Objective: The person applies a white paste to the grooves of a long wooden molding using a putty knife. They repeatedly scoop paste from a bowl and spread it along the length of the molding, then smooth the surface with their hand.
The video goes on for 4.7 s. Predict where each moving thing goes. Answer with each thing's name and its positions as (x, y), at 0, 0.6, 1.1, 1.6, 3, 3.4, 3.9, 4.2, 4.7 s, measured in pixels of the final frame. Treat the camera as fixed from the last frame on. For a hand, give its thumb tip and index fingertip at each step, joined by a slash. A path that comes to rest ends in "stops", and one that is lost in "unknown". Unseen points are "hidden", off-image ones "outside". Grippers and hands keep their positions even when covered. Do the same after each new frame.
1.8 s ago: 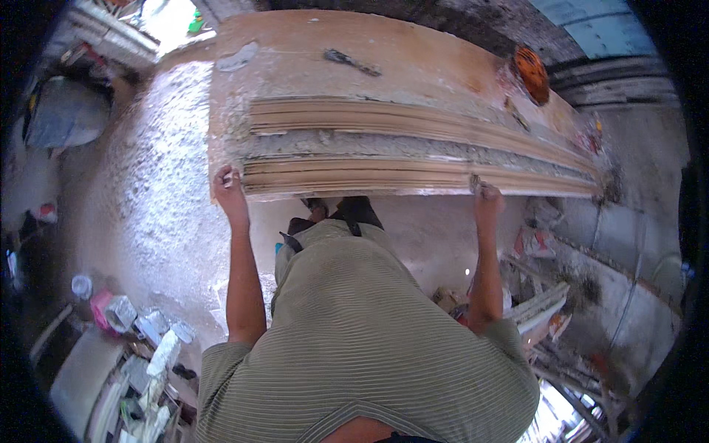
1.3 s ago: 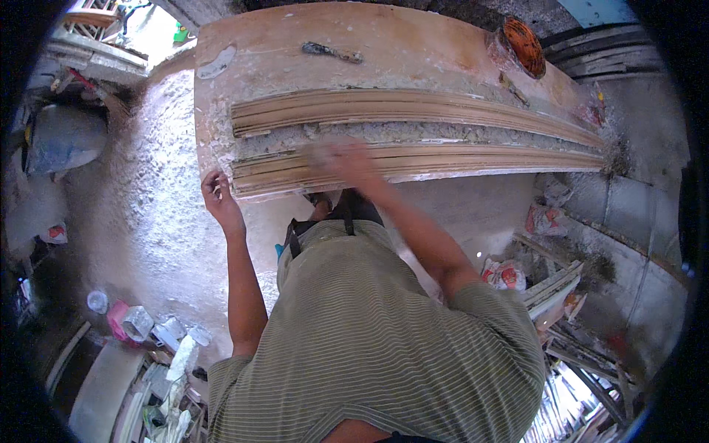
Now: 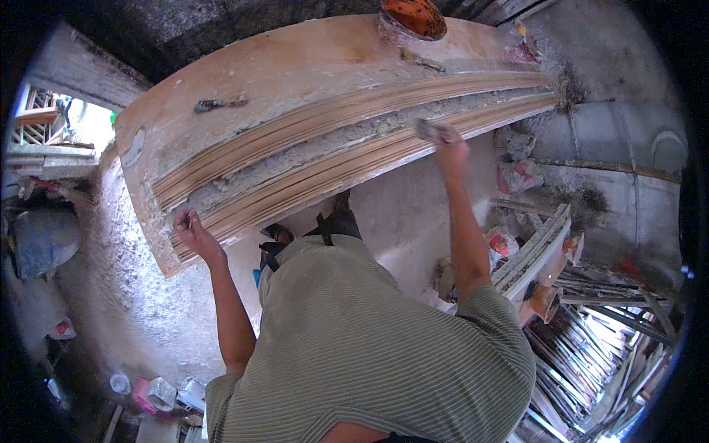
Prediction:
plaster-caked paintbrush: (431, 132) (429, 98) (429, 101) (290, 118) (405, 100) (499, 83) (392, 96) (305, 100) (362, 87)
left hand: (193, 213)/(188, 211) (271, 198)/(263, 194) (293, 180)/(283, 166) (291, 182)/(285, 171) (400, 141)/(394, 139) (414, 138)/(408, 134) (395, 147)/(387, 140) (364, 177)/(354, 172) (340, 172)/(333, 167)
right hand: (433, 134)/(436, 128) (431, 101)/(432, 96) (426, 104)/(428, 99) (295, 121)/(294, 113) (423, 95)/(420, 95) (494, 83)/(496, 81) (396, 103)/(390, 97) (312, 112)/(307, 110) (361, 92)/(360, 89)

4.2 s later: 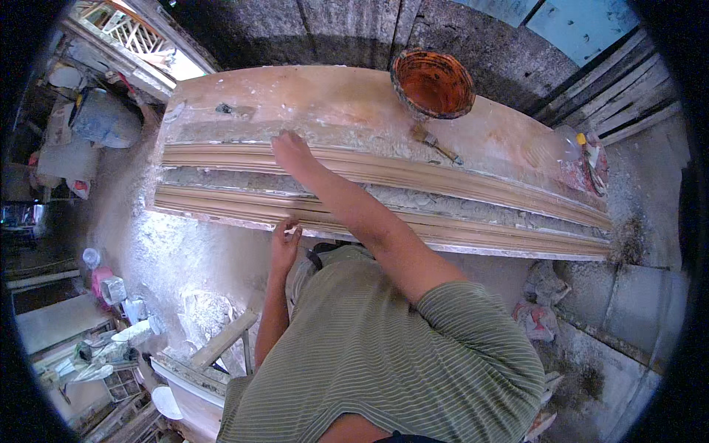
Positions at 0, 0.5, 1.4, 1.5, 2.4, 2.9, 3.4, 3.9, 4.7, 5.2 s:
plaster-caked paintbrush: (281, 137) (332, 144) (382, 232) (450, 239) (504, 218) (555, 257) (551, 236) (546, 244) (594, 246) (595, 265)
left hand: (300, 230)/(296, 221) (286, 214)/(283, 206) (304, 205)/(300, 192) (302, 206)/(298, 194) (350, 218)/(348, 201) (385, 231)/(363, 202) (375, 219)/(345, 207) (346, 223)/(326, 212) (561, 238)/(560, 231) (559, 233)/(556, 230)
right hand: (281, 150)/(281, 147) (326, 148)/(332, 146) (382, 241)/(389, 231) (448, 249)/(454, 239) (498, 226)/(500, 216) (552, 258)/(555, 256) (555, 238)/(556, 238) (545, 251)/(548, 242) (594, 250)/(595, 246) (599, 268)/(597, 271)

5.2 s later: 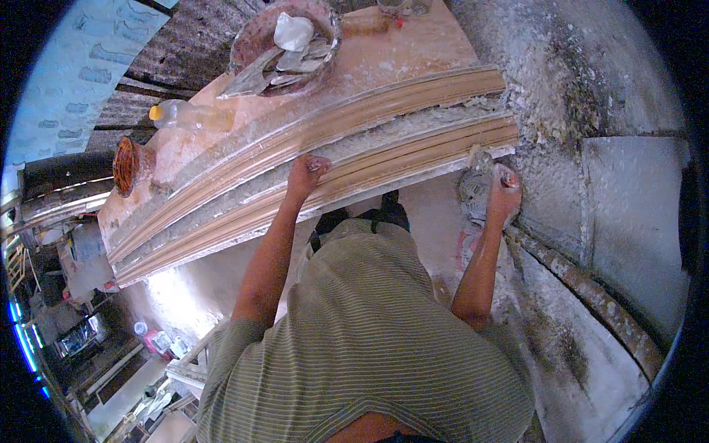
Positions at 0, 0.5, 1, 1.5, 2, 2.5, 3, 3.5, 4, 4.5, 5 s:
plaster-caked paintbrush: (487, 165) (484, 157) (433, 143) (343, 182) (478, 125) (511, 101) (464, 108) (429, 124) (340, 195) (235, 216) (271, 198)
left hand: (328, 167)/(326, 164) (298, 175)/(297, 173) (312, 177)/(312, 167) (314, 177)/(316, 166) (311, 180)/(312, 169) (273, 213)/(269, 204) (276, 224)/(271, 215) (247, 235)/(244, 229) (236, 248)/(231, 240) (248, 243)/(224, 237) (250, 243)/(227, 234)
right hand: (495, 169)/(504, 173) (495, 162)/(503, 165) (441, 145)/(449, 141) (355, 194)/(354, 182) (477, 132)/(484, 124) (506, 113)/(515, 114) (465, 114)/(472, 111) (425, 131)/(439, 125) (340, 202)/(346, 190) (243, 224)/(242, 216) (274, 205)/(278, 192)

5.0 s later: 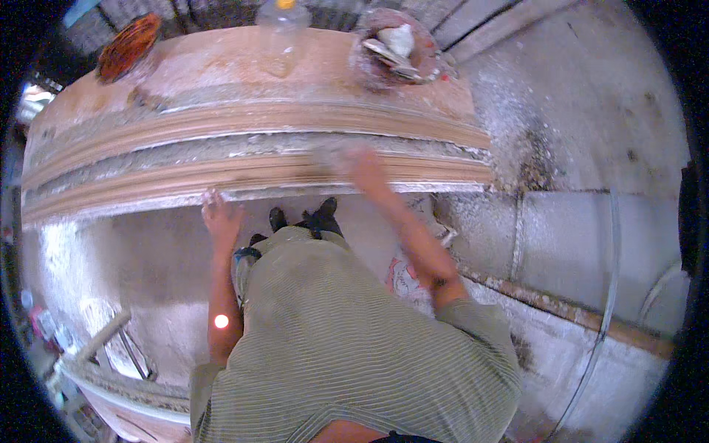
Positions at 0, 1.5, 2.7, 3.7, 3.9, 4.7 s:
plaster-caked paintbrush: (332, 156) (432, 163) (239, 133) (148, 118) (135, 132) (136, 129)
left hand: (239, 209)/(214, 190) (372, 177)/(364, 144) (193, 166)/(186, 156) (169, 167)/(165, 166) stops
right hand: (338, 164)/(341, 154) (440, 164)/(438, 163) (246, 138)/(245, 136) (149, 124)/(149, 118) (134, 136)/(136, 132) (136, 127)/(141, 123)

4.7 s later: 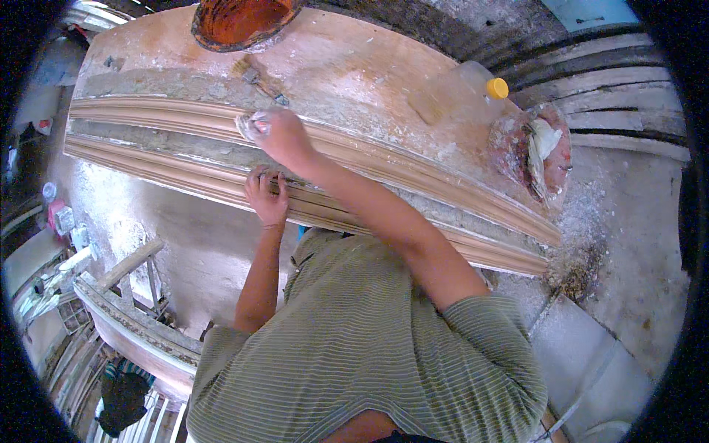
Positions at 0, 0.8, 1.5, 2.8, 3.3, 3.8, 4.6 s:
plaster-caked paintbrush: (251, 126) (334, 133) (447, 177) (555, 235) (516, 231) (557, 246) (552, 231)
left hand: (280, 176)/(275, 175) (279, 175)/(274, 173) (277, 172)/(271, 170) (457, 219)/(454, 204) stops
right hand: (252, 125)/(258, 119) (338, 143)/(343, 131) (448, 186)/(452, 181) (549, 230)/(554, 231) (515, 236)/(515, 232) (554, 248)/(557, 247) (551, 230)/(554, 233)

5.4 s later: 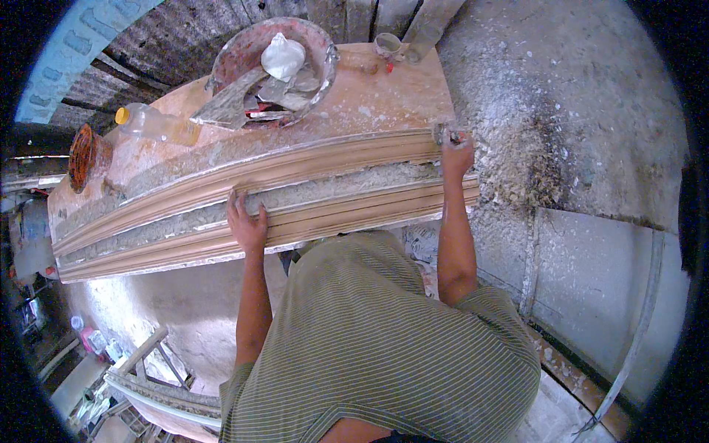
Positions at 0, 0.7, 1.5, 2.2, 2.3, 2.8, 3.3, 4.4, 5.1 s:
plaster-caked paintbrush: (448, 135) (446, 133) (444, 132) (444, 134) (444, 134) (442, 134) (443, 131) (384, 135) (299, 142)
left hand: (260, 204)/(244, 191) (259, 201)/(245, 189) (260, 202)/(244, 189) (260, 202)/(245, 189) (260, 201)/(245, 189) (260, 202)/(245, 189) (259, 202)/(245, 189) (263, 200)/(246, 188) (226, 214)/(217, 204)
right hand: (447, 132)/(457, 135) (444, 130)/(455, 133) (438, 129)/(453, 134) (436, 128)/(447, 130) (436, 129)/(448, 130) (435, 130)/(447, 127) (430, 130)/(443, 131) (384, 142)/(396, 136) (303, 157)/(313, 143)

